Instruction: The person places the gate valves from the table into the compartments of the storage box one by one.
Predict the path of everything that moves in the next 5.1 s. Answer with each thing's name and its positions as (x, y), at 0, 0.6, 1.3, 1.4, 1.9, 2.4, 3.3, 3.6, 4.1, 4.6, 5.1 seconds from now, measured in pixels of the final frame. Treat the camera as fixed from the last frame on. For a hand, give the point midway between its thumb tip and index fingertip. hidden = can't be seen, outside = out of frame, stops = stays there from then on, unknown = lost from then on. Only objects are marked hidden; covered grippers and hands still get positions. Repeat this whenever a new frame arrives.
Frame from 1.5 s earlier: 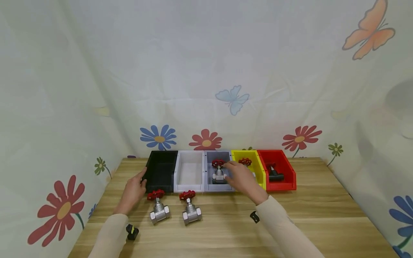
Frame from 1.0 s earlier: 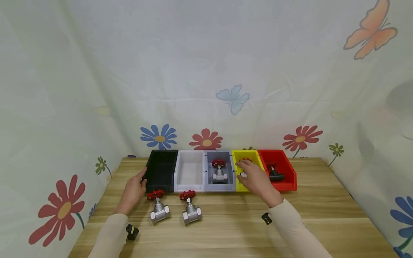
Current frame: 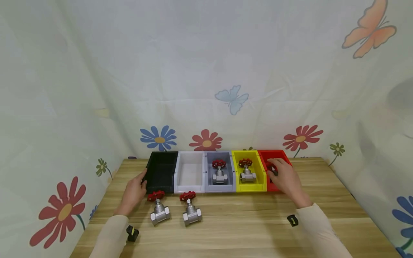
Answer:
left hand: (144, 173) (144, 172) (144, 172) (144, 172) (145, 172) (144, 173) (153, 174) (162, 177) (174, 186) (187, 197) (191, 204)
right hand: (262, 165) (281, 164) (285, 165) (285, 166) (286, 168) stops

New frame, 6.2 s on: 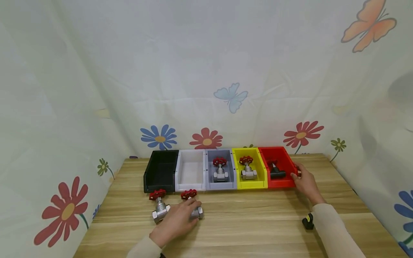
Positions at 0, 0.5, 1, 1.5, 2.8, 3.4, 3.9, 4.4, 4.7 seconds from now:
silver gate valve with red handwheel: (192, 206) (192, 207) (192, 207) (192, 207) (191, 178) (190, 169) stops
left hand: (196, 209) (196, 210) (195, 210) (196, 211) (192, 184) (192, 174) stops

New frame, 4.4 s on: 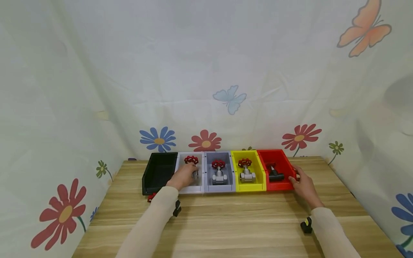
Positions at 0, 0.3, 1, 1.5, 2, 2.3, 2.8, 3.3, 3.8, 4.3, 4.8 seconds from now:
left hand: (193, 173) (193, 174) (192, 176) (193, 175) (194, 168) (193, 169) (193, 175) (187, 186) (178, 195) (172, 202) (166, 208)

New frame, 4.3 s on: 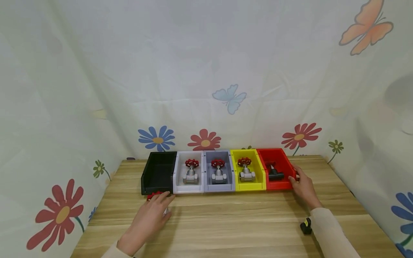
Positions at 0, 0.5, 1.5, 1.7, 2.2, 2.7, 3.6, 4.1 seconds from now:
silver gate valve with red handwheel: (158, 208) (158, 208) (158, 208) (158, 208) (158, 208) (158, 208) (155, 202) (154, 195)
left hand: (171, 202) (165, 209) (165, 211) (165, 211) (164, 212) (163, 212) (158, 206) (155, 201)

